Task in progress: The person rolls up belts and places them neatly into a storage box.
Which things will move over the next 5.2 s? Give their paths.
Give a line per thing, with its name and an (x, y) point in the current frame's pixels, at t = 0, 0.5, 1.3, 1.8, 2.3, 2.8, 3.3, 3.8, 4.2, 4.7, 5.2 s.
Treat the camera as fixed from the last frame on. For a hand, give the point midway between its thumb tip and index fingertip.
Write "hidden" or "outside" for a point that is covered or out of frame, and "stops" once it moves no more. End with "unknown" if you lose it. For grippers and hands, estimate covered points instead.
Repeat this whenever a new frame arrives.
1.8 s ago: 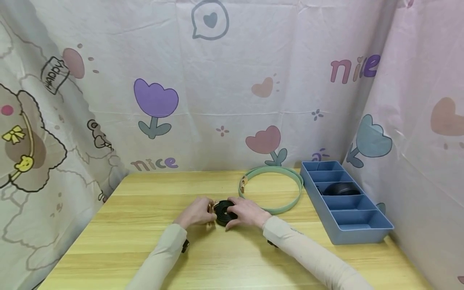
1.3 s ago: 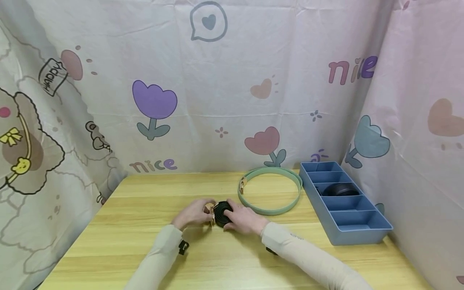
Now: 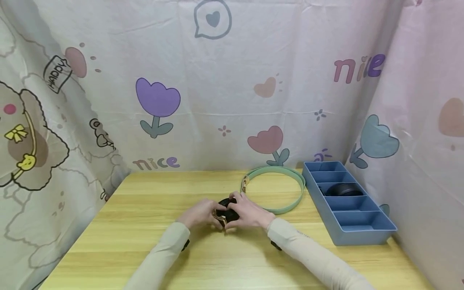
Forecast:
black belt with gold buckle: (227, 211) (232, 204) (264, 192) (295, 186) (329, 185) (341, 196) (340, 202) (341, 205) (353, 205) stops
left hand: (220, 222) (226, 212) (256, 197) (279, 214) (305, 224) (325, 235) (331, 241) (327, 240) (317, 236) (281, 218) (262, 219)
right hand: (221, 222) (224, 211) (258, 193) (292, 183) (328, 178) (342, 193) (336, 200) (338, 198) (337, 192) (301, 198) (291, 188)

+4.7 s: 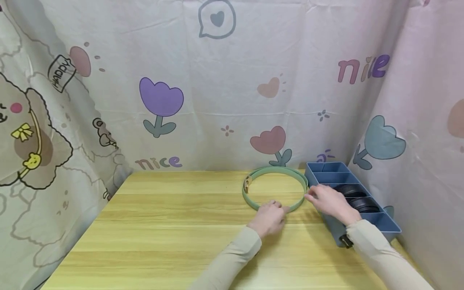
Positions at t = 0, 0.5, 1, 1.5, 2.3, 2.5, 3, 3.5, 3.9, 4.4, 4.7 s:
green belt with gold buckle: (275, 190) (274, 191) (273, 192) (264, 195) (250, 195) (245, 194) (239, 192) (237, 195) (238, 196) (240, 197) (243, 198)
left hand: (284, 219) (265, 219) (258, 218) (242, 221) (230, 212) (244, 220) (216, 213) (214, 202) (209, 198) (224, 209) (216, 201)
right hand: (304, 198) (294, 189) (292, 195) (289, 197) (276, 204) (267, 207) (267, 213) (256, 227) (255, 225) (249, 233) (243, 237)

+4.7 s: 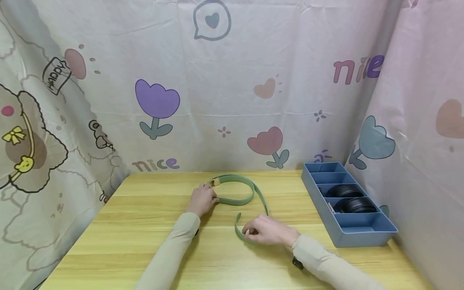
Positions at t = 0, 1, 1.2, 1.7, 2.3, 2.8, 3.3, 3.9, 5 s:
left hand: (214, 203) (232, 230) (238, 231) (239, 232) (244, 218) (241, 227) (245, 219) (241, 225) (241, 232)
right hand: (240, 239) (237, 232) (242, 229) (243, 231) (241, 231) (240, 232) (236, 234) (238, 234) (240, 231)

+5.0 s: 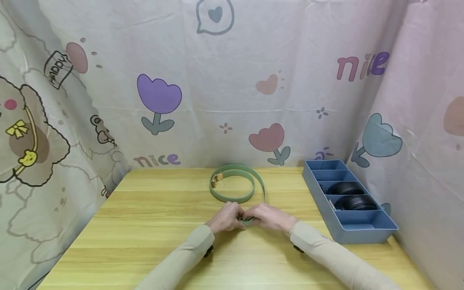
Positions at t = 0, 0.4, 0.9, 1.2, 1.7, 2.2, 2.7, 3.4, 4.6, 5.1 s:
left hand: (242, 228) (244, 218) (244, 228) (246, 224) (245, 227) (243, 225) (241, 227) (243, 219) (245, 218) (245, 215)

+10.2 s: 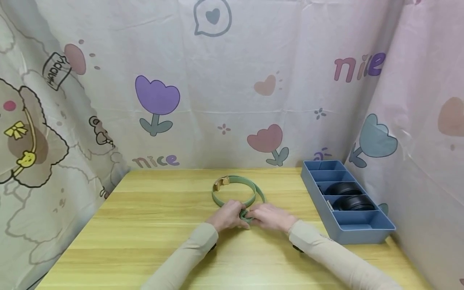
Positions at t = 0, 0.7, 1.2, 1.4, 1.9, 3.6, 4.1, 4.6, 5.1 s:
green belt with gold buckle: (239, 198) (240, 199) (240, 199) (240, 199) (240, 199) (235, 191) (230, 191) stops
left hand: (244, 226) (244, 225) (240, 227) (241, 228) (243, 226) (217, 204) (183, 195) (206, 207) (244, 223)

